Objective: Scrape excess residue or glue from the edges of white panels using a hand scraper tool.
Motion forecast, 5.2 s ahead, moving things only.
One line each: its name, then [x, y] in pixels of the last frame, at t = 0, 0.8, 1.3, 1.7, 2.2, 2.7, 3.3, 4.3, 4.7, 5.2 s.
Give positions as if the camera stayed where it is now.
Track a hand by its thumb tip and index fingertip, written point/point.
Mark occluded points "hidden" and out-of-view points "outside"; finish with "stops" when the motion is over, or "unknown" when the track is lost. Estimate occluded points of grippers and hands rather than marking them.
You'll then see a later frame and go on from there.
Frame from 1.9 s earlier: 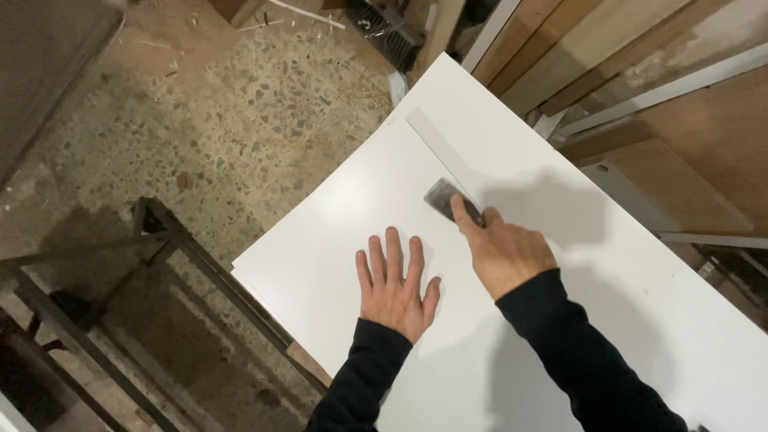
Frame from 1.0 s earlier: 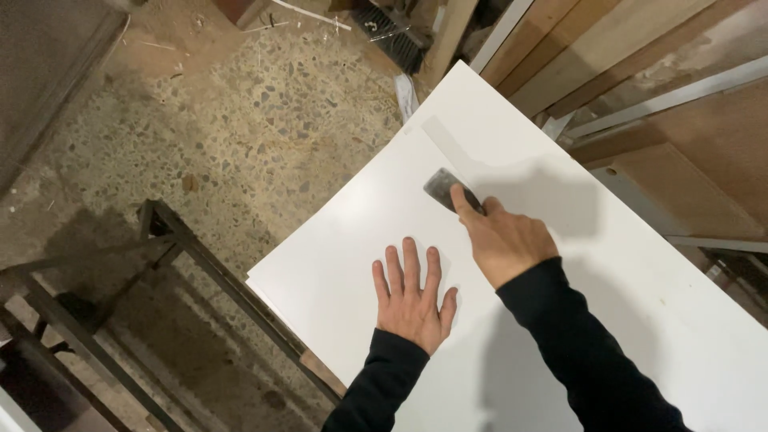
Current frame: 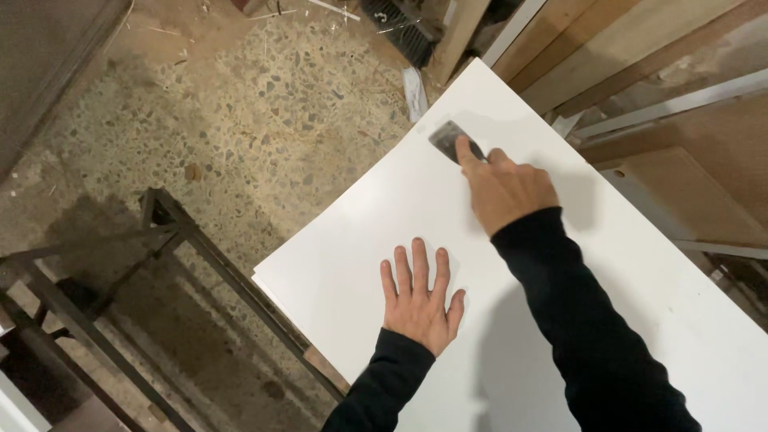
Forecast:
metal scraper with wooden handle: [466, 149] [477, 191] [538, 154] stops
left hand: [460, 293]/[439, 250] [458, 297]/[439, 254] [461, 296]/[440, 253] [461, 298]/[444, 255] [462, 287]/[443, 247] [478, 300]/[463, 258] outside/[685, 394] [619, 397]/[628, 367] [620, 391]/[635, 355] [620, 391]/[634, 353]
right hand: [469, 173]/[464, 143] [486, 219]/[490, 176] [433, 185]/[454, 132] [459, 263]/[495, 207] [565, 378]/[633, 362] [561, 355]/[621, 327] outside outside outside outside/[709, 429]

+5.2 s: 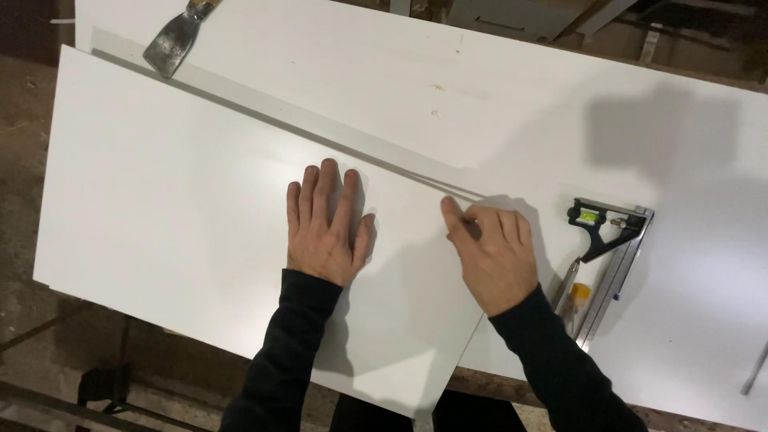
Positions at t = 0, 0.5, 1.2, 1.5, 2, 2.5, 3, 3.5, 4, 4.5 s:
metal scraper with wooden handle: [185, 25] [185, 25] [277, 23] [529, 94] [533, 258] [525, 252] [520, 249] [510, 244] [502, 239] [492, 243]
left hand: [366, 219]/[348, 173] [367, 221]/[348, 174] [360, 227]/[345, 183] stops
right hand: [455, 234]/[444, 202] [488, 234]/[479, 212] [290, 35]/[283, 11] [548, 134]/[543, 83] [562, 286]/[526, 255] [560, 303]/[515, 246] [557, 295]/[511, 240] [553, 287]/[502, 237] [542, 281]/[494, 234] [532, 275]/[482, 233]

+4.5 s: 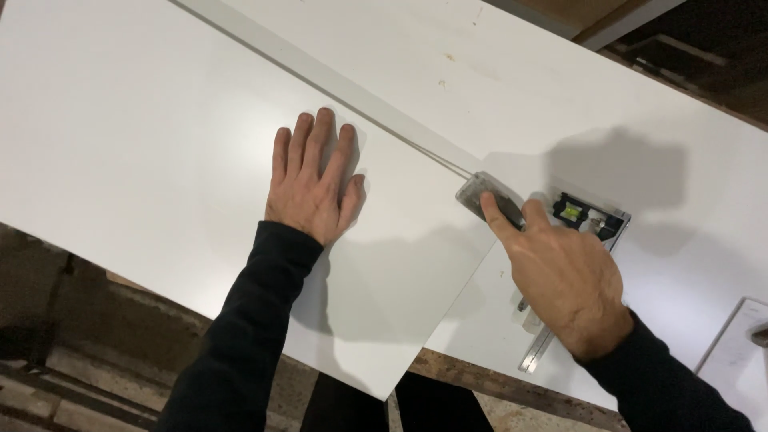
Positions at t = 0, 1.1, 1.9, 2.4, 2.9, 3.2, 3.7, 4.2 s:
metal scraper with wooden handle: [496, 205] [470, 193] [447, 165] [549, 146] [633, 307] [613, 369] [442, 384] [451, 370]
left hand: [355, 175]/[344, 124] [354, 176]/[341, 123] [356, 179]/[343, 127] [385, 188]/[358, 132] [520, 277]/[514, 214] [464, 244]/[452, 194] [409, 241]/[418, 192] [400, 238]/[418, 197]
right hand: [535, 237]/[487, 193] [501, 218]/[463, 175] [476, 203]/[442, 160] [548, 185]/[554, 137] [622, 333]/[644, 297] [595, 392]/[625, 357] [424, 402]/[454, 367] [432, 373]/[459, 348]

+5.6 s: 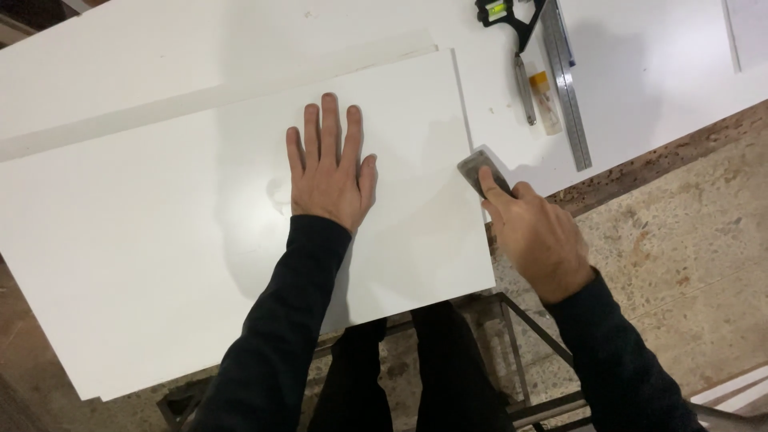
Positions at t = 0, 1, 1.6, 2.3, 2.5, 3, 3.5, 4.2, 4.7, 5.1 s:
metal scraper with wooden handle: [487, 179] [476, 137] [472, 122] [495, 40] [514, 82] [523, 15] [468, 18] [540, 63] [523, 116] [486, 149]
right hand: [483, 210]/[488, 173] [475, 165]/[480, 129] [471, 153]/[472, 116] [486, 76]/[496, 35] [515, 114]/[519, 80] [500, 36]/outside [454, 43]/[462, 23] [522, 79]/[536, 68] [526, 141]/[542, 95] [489, 175]/[491, 142]

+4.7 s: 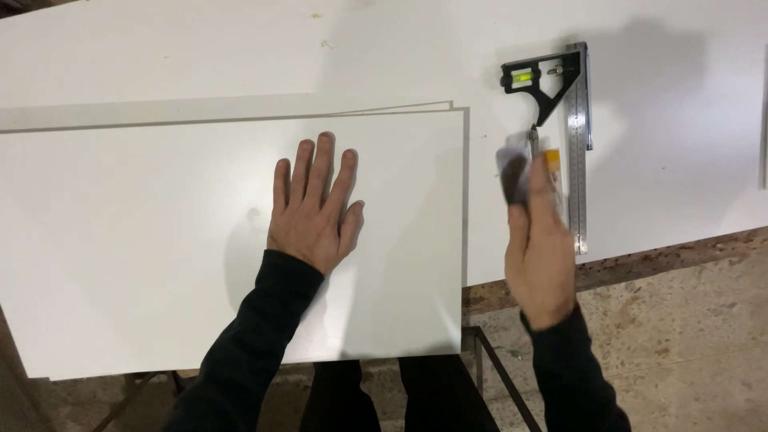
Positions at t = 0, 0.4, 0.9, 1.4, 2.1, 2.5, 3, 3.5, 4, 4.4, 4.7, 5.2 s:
metal scraper with wooden handle: [516, 182] [474, 206] [475, 191] [480, 170] [469, 217] [469, 219] [462, 220] [553, 194] [458, 385] [467, 379] [479, 372] [489, 335]
left hand: [357, 204]/[347, 153] [358, 202]/[350, 151] [359, 206]/[352, 156] [360, 207]/[353, 157] [362, 209]/[354, 160] [362, 206]/[355, 156] [362, 208]/[355, 159] [364, 210]/[358, 161] [366, 213]/[358, 163] stops
right hand: [514, 209]/[539, 164] [471, 234]/[481, 199] [470, 223]/[482, 192] [476, 193]/[490, 166] [461, 232]/[476, 200] [463, 240]/[478, 209] [456, 239]/[474, 207] [543, 216]/[564, 186] [455, 412]/[472, 375] [456, 403]/[481, 375] [470, 388]/[495, 358] [478, 356]/[501, 325]

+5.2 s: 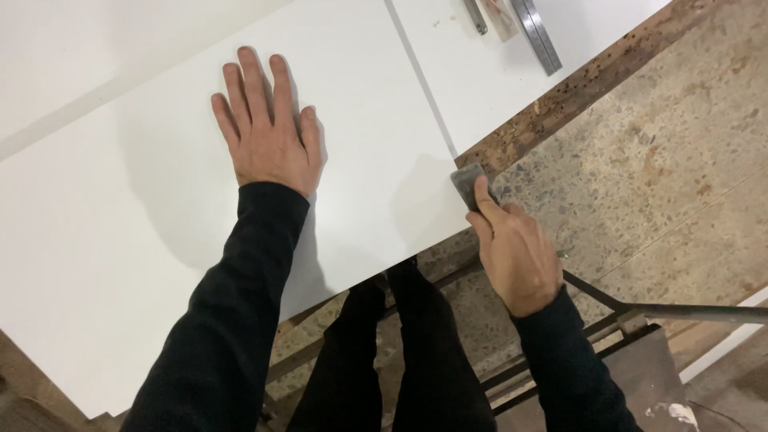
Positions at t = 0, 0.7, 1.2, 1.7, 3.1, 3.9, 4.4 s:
metal scraper with wooden handle: [476, 194] [467, 171] [464, 160] [460, 160] [424, 92] [534, 205] [574, 228]
left hand: [308, 113]/[273, 59] [312, 112]/[278, 57] [314, 110]/[280, 55] [315, 110]/[281, 56] [318, 110]/[285, 54] [320, 115]/[292, 61] [491, 305]/[481, 270]
right hand: [471, 219]/[485, 181] [461, 206]/[473, 165] [457, 196]/[470, 155] [451, 189]/[462, 145] [422, 120]/[434, 79] [528, 225]/[549, 181] [584, 247]/[578, 190]

